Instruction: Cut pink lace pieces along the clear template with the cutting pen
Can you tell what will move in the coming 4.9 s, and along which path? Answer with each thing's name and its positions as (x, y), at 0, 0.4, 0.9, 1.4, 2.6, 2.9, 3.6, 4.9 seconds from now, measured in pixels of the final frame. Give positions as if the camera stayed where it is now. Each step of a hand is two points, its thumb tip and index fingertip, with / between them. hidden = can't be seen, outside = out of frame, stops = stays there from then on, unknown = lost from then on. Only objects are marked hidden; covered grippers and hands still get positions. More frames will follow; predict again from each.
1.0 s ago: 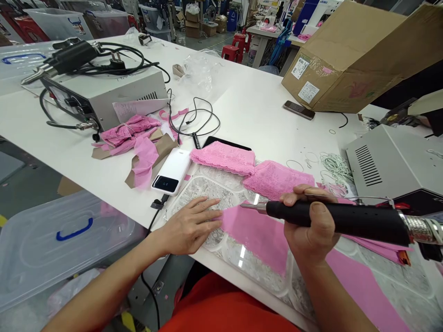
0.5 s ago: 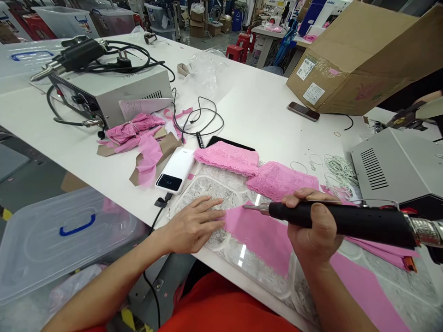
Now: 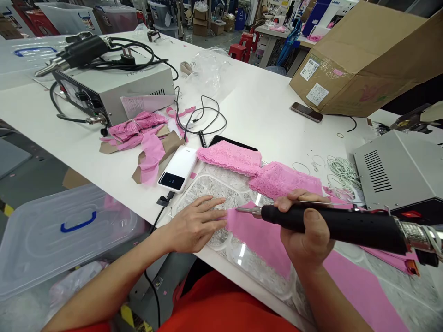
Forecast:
black cutting pen with metal tip: (339, 224) (396, 230) (394, 238) (419, 242) outside outside outside outside
left hand: (216, 227)/(229, 226) (212, 224)/(230, 225) (213, 223)/(231, 225) (212, 223)/(232, 223) (211, 221)/(231, 221) (240, 254)/(263, 256) (279, 287)/(291, 282) (278, 293)/(293, 291)
right hand: (306, 209)/(302, 203) (352, 209)/(344, 204) (354, 215)/(349, 210) (372, 219)/(366, 213) (406, 241)/(396, 235) outside/(430, 261) (439, 275)/(428, 263) outside/(439, 290)

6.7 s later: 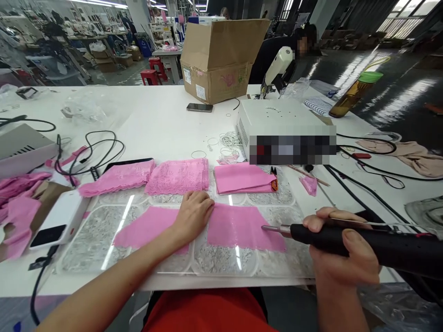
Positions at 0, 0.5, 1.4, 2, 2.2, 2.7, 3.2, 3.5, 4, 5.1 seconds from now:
black cutting pen with metal tip: (363, 244) (357, 245) (362, 228) (357, 223) (356, 222) (436, 273) (432, 274) (421, 271) (409, 256) (365, 233)
left hand: (212, 204)/(213, 207) (217, 209)/(222, 207) (256, 239)/(261, 222) (257, 239)/(262, 223) (258, 238)/(262, 223) (256, 238)/(262, 224) (257, 238)/(262, 224) (258, 239)/(262, 224) stops
right hand: (344, 235)/(331, 220) (347, 235)/(338, 221) (329, 213)/(325, 202) (323, 209)/(321, 202) (319, 207)/(318, 203) (411, 257)/(391, 241) (400, 259)/(382, 244) (394, 257)/(378, 243) (378, 245)/(365, 233) (343, 225)/(335, 214)

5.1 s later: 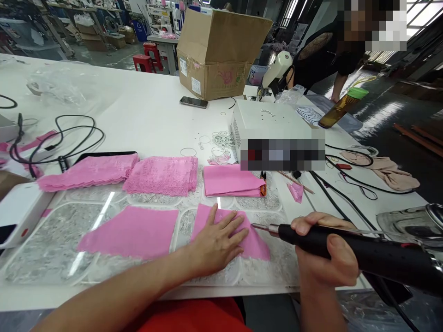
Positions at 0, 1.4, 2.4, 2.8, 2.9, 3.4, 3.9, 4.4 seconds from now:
black cutting pen with metal tip: (350, 249) (315, 229) (303, 222) (287, 216) (282, 214) (277, 210) (250, 208) (241, 204)
left hand: (244, 248)/(248, 230) (209, 255)/(212, 233) (200, 251)/(203, 232) (200, 254)/(203, 232) (200, 254)/(203, 233) (201, 255)/(203, 235) (194, 273)/(198, 249) (193, 275)/(198, 248)
right hand: (329, 240)/(322, 227) (295, 216)/(288, 208) (277, 210)/(275, 207) (264, 205)/(261, 199) (259, 204)/(256, 198) (254, 202)/(251, 199) (232, 199)/(228, 192) (224, 194)/(222, 191)

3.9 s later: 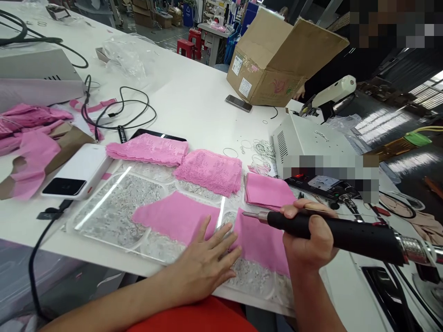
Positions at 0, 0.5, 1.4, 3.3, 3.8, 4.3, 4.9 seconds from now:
black cutting pen with metal tip: (341, 234) (326, 226) (333, 235) hidden (346, 286) (371, 279) outside
left hand: (238, 273)/(242, 251) (237, 274)/(242, 250) (234, 276)/(241, 253) (281, 317)/(273, 307) (220, 252)/(220, 246) (235, 269)/(233, 268) (298, 279)/(294, 279)
right hand: (311, 217)/(306, 210) (301, 210)/(298, 206) (305, 220)/(299, 213) unknown

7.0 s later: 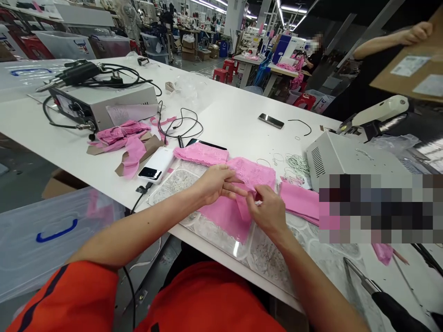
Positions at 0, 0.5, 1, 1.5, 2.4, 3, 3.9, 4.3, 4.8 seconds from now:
pink lace panel with fabric backing: (225, 217) (225, 217) (225, 217) (226, 213) (200, 152) hidden hidden hidden hidden
pink lace panel with fabric backing: (242, 194) (236, 192) (226, 212) (226, 212) (201, 151) stops
thin pink lace piece: hidden hidden hidden hidden hidden (247, 172) (237, 183) (218, 208) (218, 208)
left hand: (235, 174)/(234, 174) (216, 177)/(213, 176) (190, 204)/(197, 199) (188, 210)/(194, 206) (180, 141)/(181, 146) (222, 178)/(222, 181) (212, 184)/(211, 190) (208, 182)/(211, 184) (225, 167)/(225, 170)
right hand: (249, 193)/(249, 194) (262, 210)/(253, 204) (246, 239)/(235, 238) (242, 242)/(238, 239) (224, 150)/(223, 154) (258, 183)/(256, 182) (255, 200)/(245, 200) (237, 204)/(233, 204) (242, 181)/(241, 177)

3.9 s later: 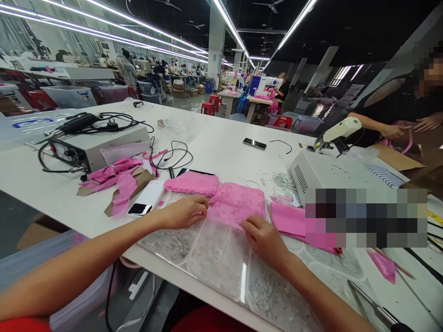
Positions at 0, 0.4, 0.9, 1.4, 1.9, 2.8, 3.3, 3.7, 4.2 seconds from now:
thin pink lace piece: (228, 210) (212, 240) stops
thin pink lace piece: hidden (237, 200) (233, 198) (240, 199) (296, 256) (294, 260) (302, 268) (301, 274) (297, 273)
thin pink lace piece: hidden hidden hidden hidden hidden hidden (301, 267) (275, 224) (244, 195)
left hand: (204, 215)/(203, 221) (201, 212)/(204, 214) (216, 195)/(217, 198) (250, 210)/(236, 208) (270, 252)/(271, 255) (335, 308)/(330, 303) (328, 286)/(331, 296) (272, 197)/(268, 201) (274, 217)/(275, 215)
right hand: (248, 227)/(239, 227) (231, 234)/(226, 234) (233, 208)/(232, 204) (248, 185)/(247, 184) (337, 264)/(331, 273) (357, 308)/(347, 318) (349, 311)/(349, 324) (348, 313)/(351, 331) (356, 305)/(354, 297)

